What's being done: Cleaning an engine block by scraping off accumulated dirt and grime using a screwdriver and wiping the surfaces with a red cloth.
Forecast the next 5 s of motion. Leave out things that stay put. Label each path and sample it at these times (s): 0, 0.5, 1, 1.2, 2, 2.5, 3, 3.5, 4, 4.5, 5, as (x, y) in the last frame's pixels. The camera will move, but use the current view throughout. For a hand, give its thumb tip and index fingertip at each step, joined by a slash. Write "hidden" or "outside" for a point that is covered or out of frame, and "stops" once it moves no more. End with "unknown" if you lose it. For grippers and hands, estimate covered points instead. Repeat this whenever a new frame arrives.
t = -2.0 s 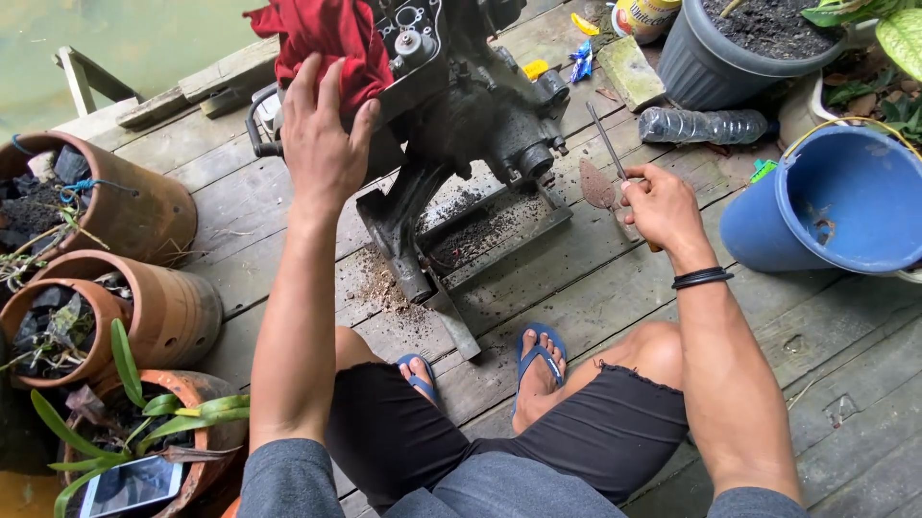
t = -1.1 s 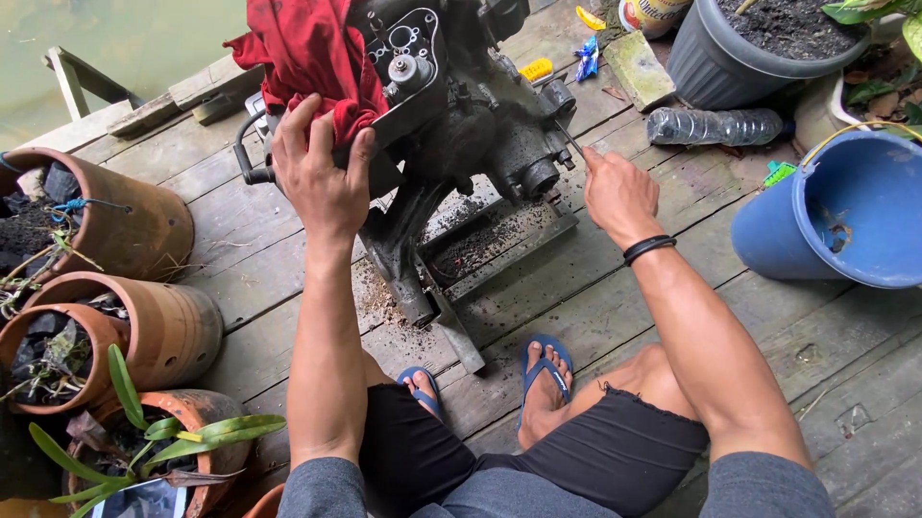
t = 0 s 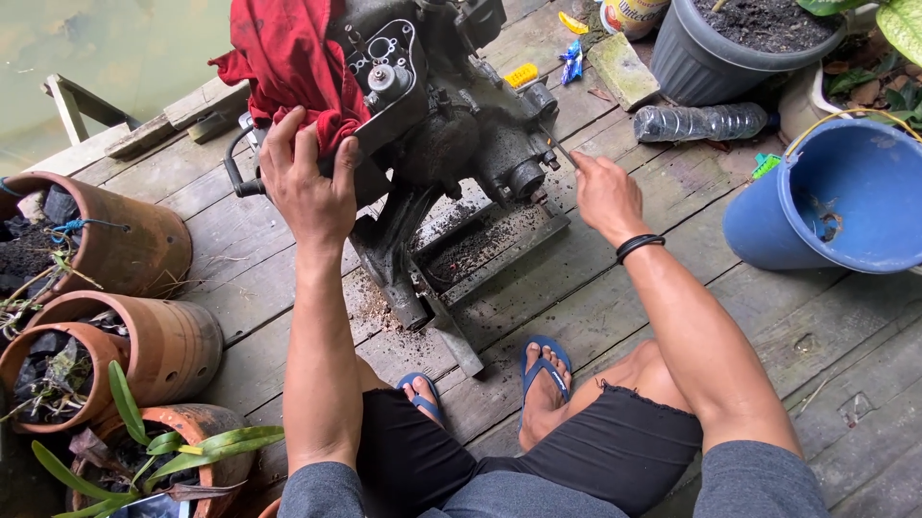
screwdriver with orange handle: (569, 158) (567, 161) (562, 157) (561, 156) (557, 156) (556, 150) (560, 149) (564, 155) (588, 157) (556, 171) (527, 182)
left hand: (354, 139)/(326, 129) (356, 139)/(327, 130) (357, 138)/(333, 139) (357, 138)/(334, 145) (356, 138)/(334, 146) (357, 139)/(335, 146) (358, 140)/(336, 144) (359, 140)/(337, 144) (337, 149)/(327, 135) (316, 177)/(312, 187) (287, 187)/(289, 186)
right hand: (579, 178)/(568, 163) (579, 178)/(570, 161) (572, 178)/(564, 159) (571, 176)/(564, 159) (562, 175)/(549, 155) (571, 172)/(554, 154) (569, 166)/(557, 150) (582, 179)/(571, 161) (599, 171)/(593, 159) (563, 183)/(558, 175) (533, 194)/(533, 181)

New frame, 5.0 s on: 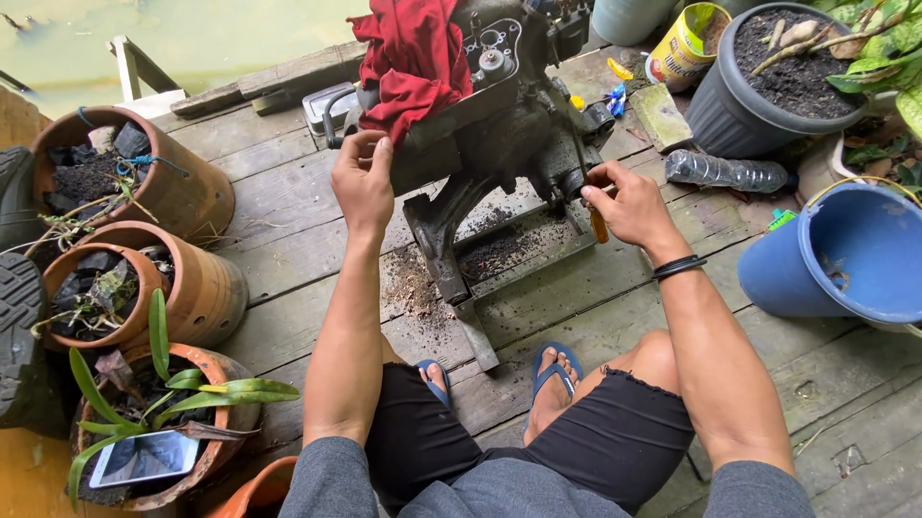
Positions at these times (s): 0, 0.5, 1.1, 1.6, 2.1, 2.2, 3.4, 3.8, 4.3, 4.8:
screwdriver with orange handle: (585, 178) (543, 279) (518, 303) (531, 310) (532, 298) (538, 303) (552, 299) stops
red cloth: (412, 62) (412, 62) (412, 62) (412, 62) (412, 62) (412, 62) (408, 37) (423, 163) (604, 65) outside
left hand: (385, 138)/(385, 138) (428, 194)/(426, 193) (472, 303)/(471, 301) (473, 300)/(472, 298) (473, 296)/(473, 294) (474, 293)/(474, 289) (384, 9)/(369, 10) (380, 127)/(379, 158) (433, 162)/(435, 148) (418, 15)/(419, 1)
right hand: (590, 188)/(592, 177) (543, 282)/(550, 278) (523, 306)/(522, 300) (534, 309)/(531, 306) (531, 299)/(534, 299) (538, 303)/(540, 305) (539, 270)/(545, 274) (483, 223)/(476, 149) (604, 69)/(593, 64) outside

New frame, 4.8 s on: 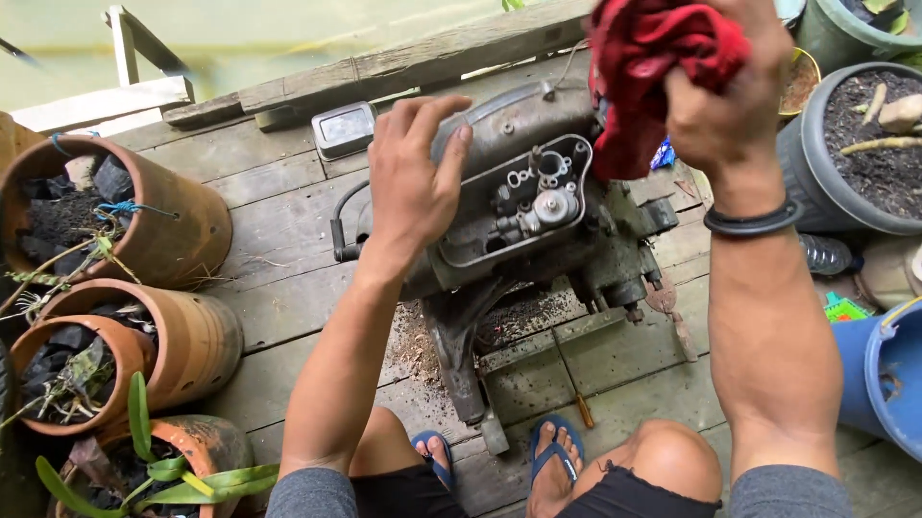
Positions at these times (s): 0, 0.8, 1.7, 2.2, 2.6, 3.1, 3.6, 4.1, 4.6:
red cloth: (655, 69) outside (564, 4) (562, 5) (560, 9) (563, 11) (564, 15) (575, 20) (700, 128)
left hand: (468, 132)/(469, 108) (477, 107)/(472, 79) (470, 270)/(484, 193) (470, 276)/(457, 198) (473, 272)/(478, 187) (471, 275)/(470, 193) (469, 276)/(476, 189) (500, 116)/(507, 86) (515, 105)/(492, 101)
right hand: (680, 62)/(669, 9) (574, 46)/(575, 22) (579, 45)/(585, 19) (579, 44)/(582, 13) (576, 43)/(582, 14) (577, 45)/(581, 16) (576, 44)/(584, 14) (591, 27)/(589, 17) (803, 84)/(832, 48)

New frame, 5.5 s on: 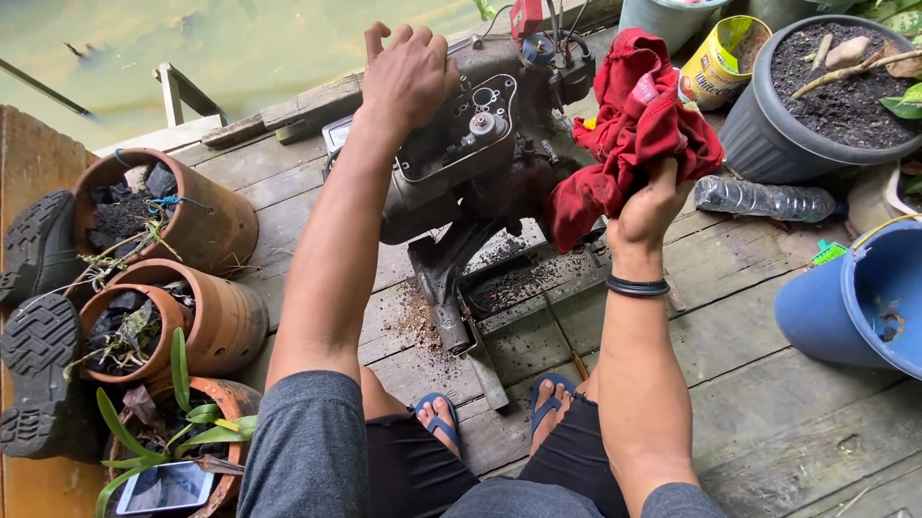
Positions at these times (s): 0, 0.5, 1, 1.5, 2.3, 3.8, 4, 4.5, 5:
screwdriver with orange handle: (568, 341) (568, 341) (568, 341) (568, 341) (568, 341) (568, 341) (568, 341) (582, 325) (582, 328)
red cloth: (638, 132) (666, 126) (397, 174) (413, 139) (417, 167) stops
left hand: (455, 57)/(433, 67) (427, 28)/(412, 43) (402, 182)/(357, 141) (408, 158)/(370, 112) (398, 227)/(393, 212) (421, 332)/(414, 325) (425, 328)/(420, 321) (433, 317)/(429, 310) (431, 318)/(428, 311)
right hand: (649, 128)/(663, 87) (630, 145)/(643, 108) (427, 225)/(436, 193) (555, 164)/(552, 145) (594, 175)/(591, 172) (582, 303)/(589, 302) (582, 320)/(592, 315) (581, 328)/(599, 322) (587, 336)/(598, 332)

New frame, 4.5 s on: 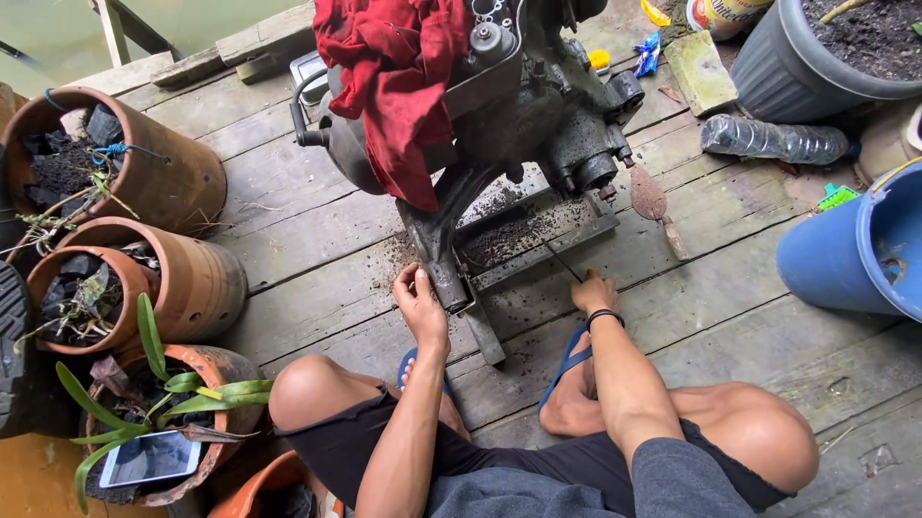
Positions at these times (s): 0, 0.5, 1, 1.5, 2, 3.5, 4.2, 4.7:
screwdriver with orange handle: (575, 276) (573, 280) (486, 257) (491, 246) (476, 248) (539, 231) (507, 233) (495, 240)
right hand: (573, 280)/(592, 273) (580, 288)/(590, 283) (500, 262)/(499, 258) (499, 255)/(500, 252) (486, 252)/(488, 249) (541, 244)/(544, 241) (519, 242)/(521, 237) (509, 252)/(510, 247)

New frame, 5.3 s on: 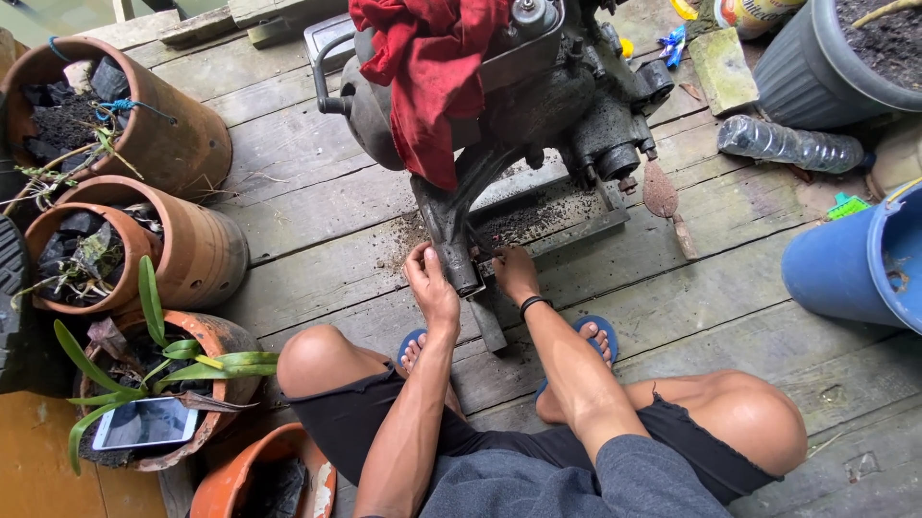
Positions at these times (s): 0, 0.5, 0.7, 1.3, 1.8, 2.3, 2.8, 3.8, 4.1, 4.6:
screwdriver with orange handle: (488, 250) (573, 238) (611, 224) (691, 210) (620, 195) (591, 223) (612, 196) (599, 214) (598, 219) (628, 194)
left hand: (427, 253)/(426, 245) (372, 261)/(362, 239) (312, 285)/(306, 272) (335, 339)/(331, 318) (394, 268)/(383, 252) (540, 227)/(543, 210) (526, 193)/(529, 181) (531, 215)/(532, 187) (527, 216)/(530, 207) (508, 206)/(507, 200)
right hand: (497, 256)/(498, 252) (572, 239)/(575, 236) (617, 225)/(616, 223) (682, 193)/(665, 171) (644, 211)/(623, 190) (605, 228)/(589, 210) (628, 200)/(609, 186) (618, 216)/(597, 207) (612, 219)/(590, 211) (643, 201)/(622, 188)

